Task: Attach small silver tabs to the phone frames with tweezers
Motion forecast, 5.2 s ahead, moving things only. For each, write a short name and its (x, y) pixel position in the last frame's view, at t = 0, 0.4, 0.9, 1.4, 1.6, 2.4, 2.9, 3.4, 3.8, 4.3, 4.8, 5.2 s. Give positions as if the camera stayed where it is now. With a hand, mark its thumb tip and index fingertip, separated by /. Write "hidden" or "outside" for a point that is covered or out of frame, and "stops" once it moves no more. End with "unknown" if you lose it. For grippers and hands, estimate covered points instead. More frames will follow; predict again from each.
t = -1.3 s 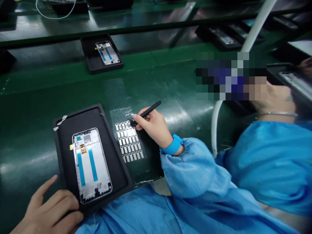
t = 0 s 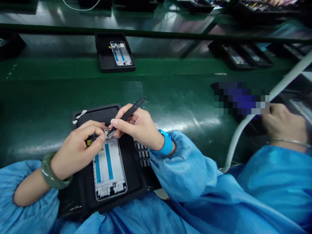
black tweezers: (128, 114) (118, 111) (115, 113) (116, 113) (115, 113) (115, 113) (118, 115) (118, 117) stops
small silver tab: (106, 133) (100, 126) (99, 130) (99, 129) (99, 129) (99, 128) hidden hidden hidden hidden hidden hidden
left hand: (104, 136)/(104, 139) (95, 145)/(96, 135) (95, 146)/(97, 136) (95, 147)/(97, 137) (95, 147)/(97, 137) (96, 145)/(101, 134) (97, 145)/(102, 132) stops
right hand: (111, 121)/(119, 118) (102, 119)/(110, 116) (101, 122)/(106, 120) (101, 121)/(106, 120) (101, 121)/(105, 120) (101, 120)/(106, 119) (102, 120)/(106, 118) (104, 123)/(106, 121) stops

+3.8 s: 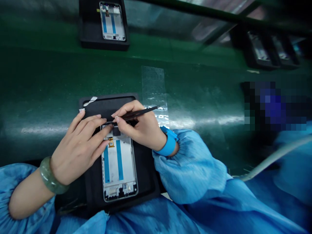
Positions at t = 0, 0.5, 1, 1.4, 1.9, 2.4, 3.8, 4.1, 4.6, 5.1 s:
black tweezers: (134, 115) (134, 114) (133, 115) (134, 114) (132, 115) (132, 115) (133, 121) (134, 117) (127, 122) (131, 117)
right hand: (117, 118)/(119, 116) (117, 117)/(120, 115) (115, 119)/(118, 116) (115, 119)/(118, 116) (114, 119)/(117, 116) (113, 120)/(116, 117) (116, 121)/(118, 120) (116, 118)/(119, 118) (115, 119)/(114, 121) (113, 118)/(116, 117)

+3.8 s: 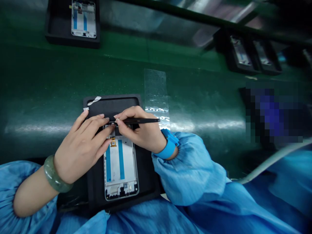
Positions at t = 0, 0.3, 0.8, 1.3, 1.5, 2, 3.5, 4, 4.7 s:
black tweezers: (136, 121) (137, 117) (130, 122) (133, 117) (137, 114) (133, 122) (186, 46) (200, 98) (187, 126)
black tray with phone frame and white tape: (120, 152) (120, 152) (120, 152) (120, 152) (120, 152) (120, 152) (143, 31) (115, 17) (115, 17)
black tray with phone frame: (74, 21) (74, 21) (74, 21) (74, 21) (74, 21) (74, 21) (36, 4) (38, 7) (105, 157)
left hand: (108, 139)/(114, 127) (108, 138)/(114, 126) (110, 138)/(113, 127) (113, 143)/(114, 126) (112, 143)/(114, 126) (113, 143)/(113, 126) (58, 45)/(48, 31) (57, 44)/(54, 40) (149, 219)/(146, 196)
right hand: (119, 121)/(121, 120) (119, 118)/(122, 118) (117, 119)/(117, 121) (116, 117)/(119, 116) (119, 116)/(121, 116) (119, 119)/(118, 120) (177, 48)/(175, 55) (208, 86)/(189, 94) (172, 126)/(173, 125)

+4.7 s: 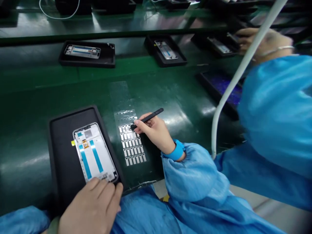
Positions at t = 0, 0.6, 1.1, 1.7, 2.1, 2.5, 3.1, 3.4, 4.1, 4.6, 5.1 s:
black tweezers: (147, 118) (147, 115) (110, 118) (96, 113) (98, 115) (98, 115) (99, 116) (99, 116) (100, 108) (96, 116) (96, 125)
small silver tab: hidden (130, 129) (91, 139) (78, 129) (80, 130) (80, 130) (81, 130) (81, 130) hidden hidden hidden
left hand: (120, 204)/(124, 188) (137, 170)/(137, 151) (96, 142)/(95, 149) (80, 147)/(81, 137) (80, 148)/(80, 138) (80, 148)/(81, 138) (80, 149)/(83, 136) (79, 148)/(82, 136) (80, 145)/(85, 135) stops
right hand: (135, 121)/(139, 120) (136, 116)/(139, 117) (96, 127)/(103, 123) (80, 120)/(89, 118) (82, 124)/(88, 122) (82, 125)/(88, 122) (83, 126)/(88, 123) (83, 125)/(88, 122) (84, 115)/(90, 113) (82, 123)/(84, 120) (86, 127)/(82, 127)

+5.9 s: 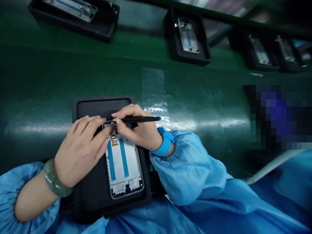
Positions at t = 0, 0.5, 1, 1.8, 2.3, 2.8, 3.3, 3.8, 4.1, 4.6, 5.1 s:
black tweezers: (136, 120) (136, 118) (133, 118) (132, 114) (134, 116) (134, 116) (140, 112) (133, 118) (132, 122) (142, 111) (143, 111)
right hand: (118, 121)/(119, 119) (117, 121)/(118, 118) (115, 120)/(116, 118) (116, 117)/(117, 116) (119, 119)/(119, 118) (118, 117)/(119, 117) (119, 116)/(121, 115) (119, 119)/(118, 119) (117, 121)/(116, 121) (119, 115)/(123, 114) (120, 114)/(124, 111)

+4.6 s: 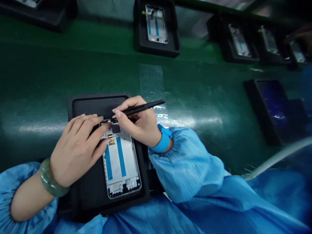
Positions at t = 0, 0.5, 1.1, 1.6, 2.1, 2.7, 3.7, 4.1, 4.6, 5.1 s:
black tweezers: (139, 109) (140, 108) (137, 108) (134, 113) (138, 125) (140, 129) (142, 154) (141, 139) (141, 144) (142, 151)
right hand: (116, 113)/(120, 112) (116, 112)/(121, 109) (116, 113)/(119, 111) (115, 116)/(116, 115) (116, 126)/(119, 121) (117, 130)/(119, 126) (120, 138)/(115, 140) (120, 134)/(115, 135) (120, 135)/(115, 135) (119, 137)/(115, 135)

